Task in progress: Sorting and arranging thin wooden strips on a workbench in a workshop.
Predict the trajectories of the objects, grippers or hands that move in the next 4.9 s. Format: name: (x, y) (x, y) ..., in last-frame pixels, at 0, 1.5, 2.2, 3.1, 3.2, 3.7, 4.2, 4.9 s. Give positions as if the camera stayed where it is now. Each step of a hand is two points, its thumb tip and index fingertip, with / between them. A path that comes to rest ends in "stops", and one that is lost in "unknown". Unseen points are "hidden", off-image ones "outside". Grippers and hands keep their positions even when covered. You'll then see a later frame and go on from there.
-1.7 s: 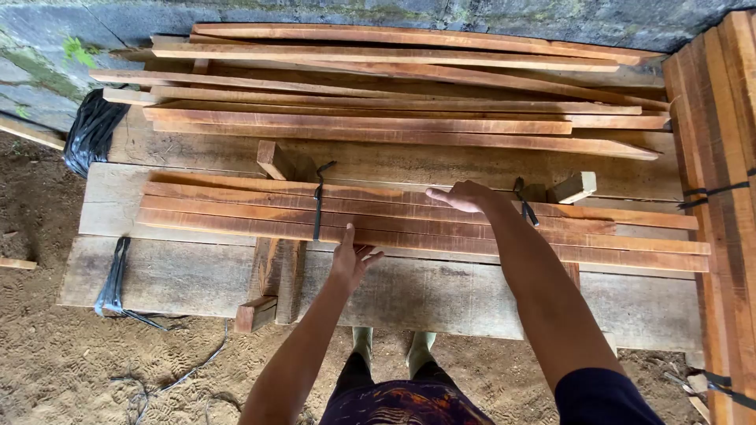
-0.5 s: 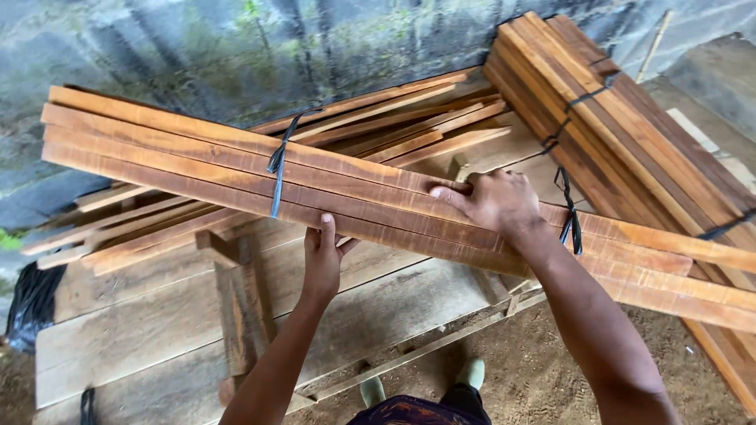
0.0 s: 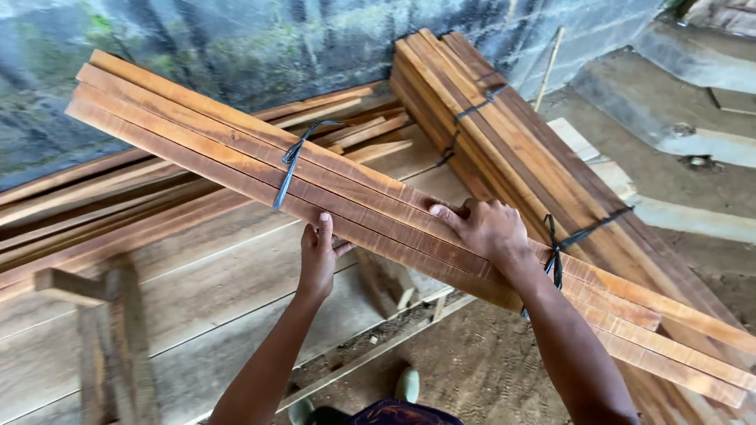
tied bundle of wooden strips: (402, 224) (497, 198) (503, 179) (504, 168) (503, 166) (507, 181) stops
left hand: (326, 214)/(331, 213) (459, 138)/(445, 159) (465, 153)/(439, 136) (481, 152)/(484, 135) (497, 165)/(488, 142) (523, 186)/(521, 155) (522, 183)/(520, 156) (513, 178)/(512, 146)
right hand: (436, 210)/(466, 225) (532, 180)/(540, 211) (495, 203)/(517, 154) (509, 163)/(516, 148) (513, 166)/(524, 145) (533, 182)/(546, 203) (538, 177)/(548, 204) (505, 220)/(536, 169)

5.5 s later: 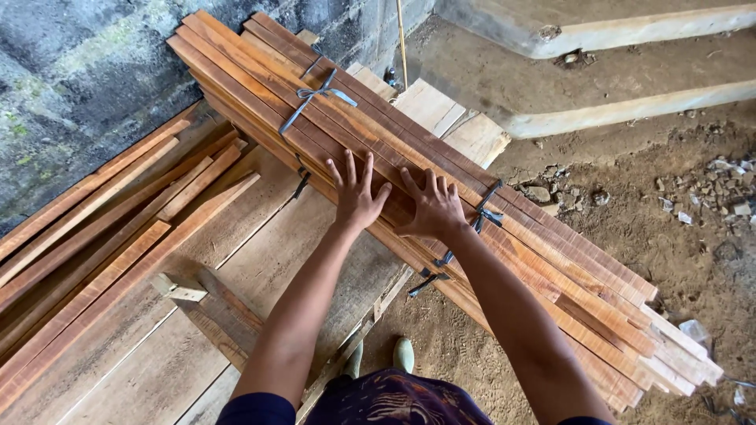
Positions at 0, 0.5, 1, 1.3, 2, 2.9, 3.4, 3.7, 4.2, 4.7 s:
tied bundle of wooden strips: (396, 175) (397, 173) (393, 151) stops
left hand: (391, 185)/(372, 153) (389, 185)/(371, 154) (392, 209)/(379, 179) (361, 224)/(351, 200) outside outside outside outside outside outside
right hand: (392, 236)/(403, 170) (396, 201)/(408, 164) (408, 191)/(407, 169) (379, 214)/(381, 183) (178, 384)/(171, 337) (95, 364)/(99, 320) (164, 331)/(145, 306) (154, 328)/(133, 307) (139, 311)/(116, 294) (121, 319)/(101, 302)

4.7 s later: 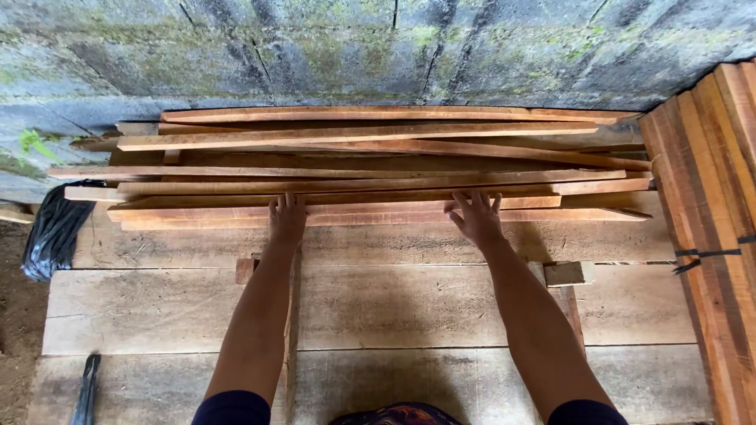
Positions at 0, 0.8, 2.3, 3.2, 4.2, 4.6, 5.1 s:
short square-ended wooden strip: (337, 209) (360, 190) (437, 291) (425, 329) (408, 282) (402, 291) (410, 297)
left hand: (300, 207)/(299, 199) (329, 196)/(309, 175) (374, 310)/(363, 292) (377, 352)/(362, 329) (360, 302)/(348, 284) (366, 306)/(353, 284) (360, 299)/(351, 296)
right hand: (451, 215)/(454, 191) (513, 190)/(526, 177) (520, 315)/(537, 293) (508, 353)/(526, 328) (471, 299)/(475, 281) (472, 305)/(477, 294) (474, 309)/(484, 299)

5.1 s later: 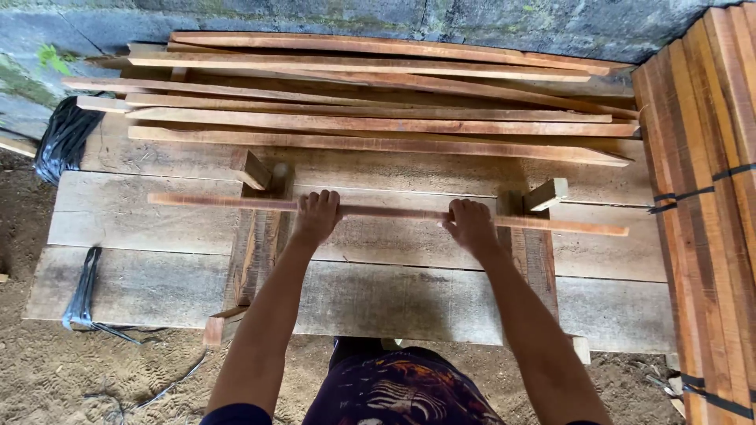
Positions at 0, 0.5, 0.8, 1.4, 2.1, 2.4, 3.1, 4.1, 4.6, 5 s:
short square-ended wooden strip: (387, 213) (385, 212) (387, 211) (386, 201) (387, 193) (388, 199) (391, 199) stops
left hand: (339, 208)/(331, 203) (343, 219)/(341, 203) (342, 220)/(341, 201) (352, 215)/(351, 189) (317, 187)/(301, 192) (321, 192)/(302, 194) (327, 189)/(315, 194) (303, 150)/(299, 138) (301, 141)/(299, 135) (305, 146)/(301, 125)
right hand: (445, 222)/(455, 214) (440, 224)/(448, 208) (442, 225)/(449, 207) (434, 218)/(444, 202) (459, 198)/(476, 206) (461, 197)/(481, 209) (454, 205)/(475, 208) (460, 160)/(465, 136) (460, 152)/(457, 135) (475, 155)/(477, 138)

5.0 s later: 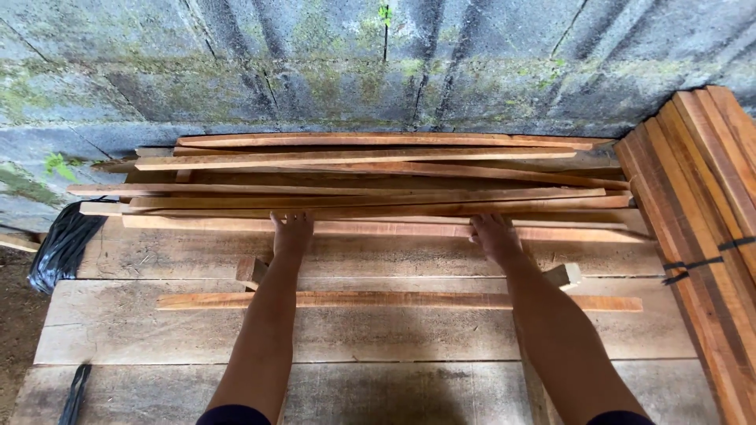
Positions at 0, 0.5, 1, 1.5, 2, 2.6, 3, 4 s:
long wooden strip with pointed tip: (387, 228) (400, 197) (409, 237) (410, 288) (402, 301) (398, 307) (403, 303) (408, 299)
left hand: (308, 235)/(304, 215) (303, 192)/(298, 180) (308, 236)/(298, 216) (310, 290)/(293, 270) (319, 307)/(309, 288) (317, 316)/(313, 296) (333, 312)/(321, 293) (326, 310)/(314, 285)
right hand: (473, 238)/(474, 222) (511, 206)/(517, 192) (505, 246)/(526, 224) (507, 294)/(529, 271) (490, 313)/(504, 294) (482, 317)/(491, 300) (474, 318)/(486, 296) (485, 310)/(488, 287)

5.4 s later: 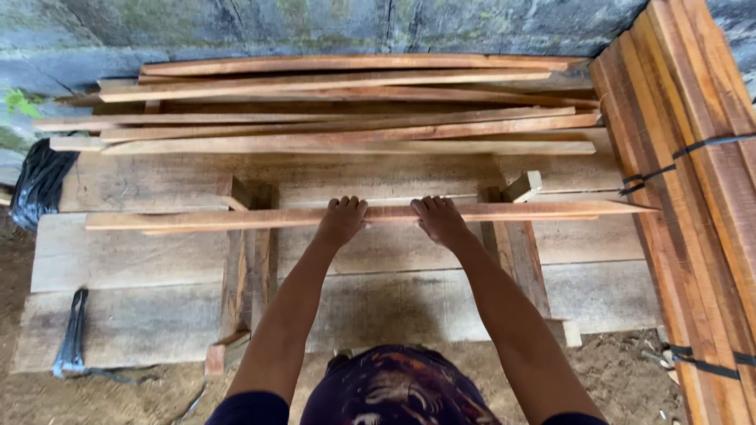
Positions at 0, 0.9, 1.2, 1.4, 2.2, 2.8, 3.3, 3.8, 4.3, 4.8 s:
left hand: (362, 225)/(360, 206) (323, 218)/(308, 214) (326, 197)/(318, 210) (334, 199)/(325, 211) (323, 191)/(321, 203) (327, 191)/(322, 203) (300, 172)/(299, 167) (273, 163)/(265, 140) (277, 169)/(267, 151) (267, 151)/(253, 133)
right hand: (422, 224)/(416, 204) (422, 219)/(432, 205) (395, 210)/(409, 207) (397, 213)/(423, 217) (427, 163)/(425, 191) (410, 180)/(420, 194) (421, 167)/(423, 164) (416, 144)/(422, 122) (419, 145)/(420, 124) (447, 147)/(457, 132)

